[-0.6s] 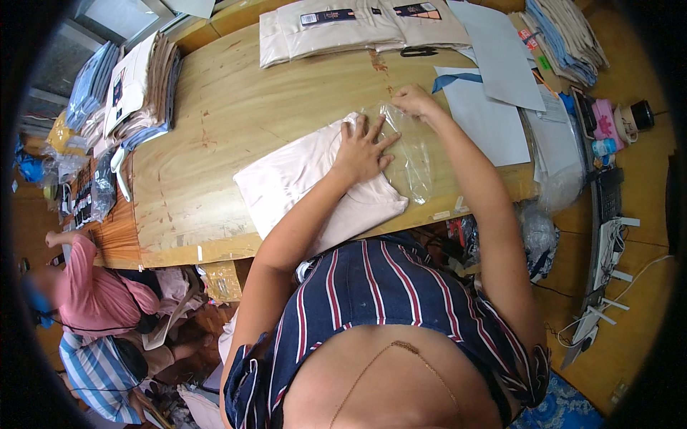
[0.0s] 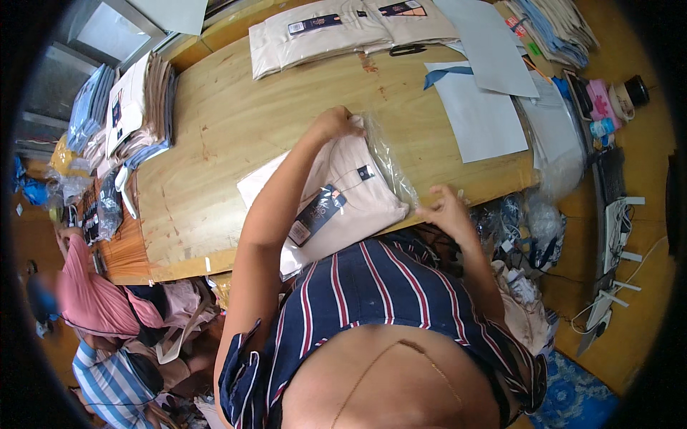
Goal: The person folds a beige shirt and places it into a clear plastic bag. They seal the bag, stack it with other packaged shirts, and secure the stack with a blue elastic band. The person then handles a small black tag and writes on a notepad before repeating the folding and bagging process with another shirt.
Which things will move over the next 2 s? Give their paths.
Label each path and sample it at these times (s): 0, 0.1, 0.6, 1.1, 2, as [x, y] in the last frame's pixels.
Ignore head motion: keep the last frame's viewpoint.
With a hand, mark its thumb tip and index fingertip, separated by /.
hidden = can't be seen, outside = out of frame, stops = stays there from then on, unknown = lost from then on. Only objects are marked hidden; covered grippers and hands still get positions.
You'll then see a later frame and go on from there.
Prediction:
folded beige shirt in clear plastic bag: [333, 206] [332, 202] [373, 90] [375, 142] [361, 129]
left hand: [362, 132]/[348, 115] [362, 128]/[355, 115] [308, 106]/[286, 97] [331, 226]/[337, 216] [318, 159]/[319, 172]
right hand: [420, 206]/[431, 185] [413, 219]/[428, 184] [452, 108]/[456, 93] [435, 225]/[437, 223] [414, 118]/[415, 124]

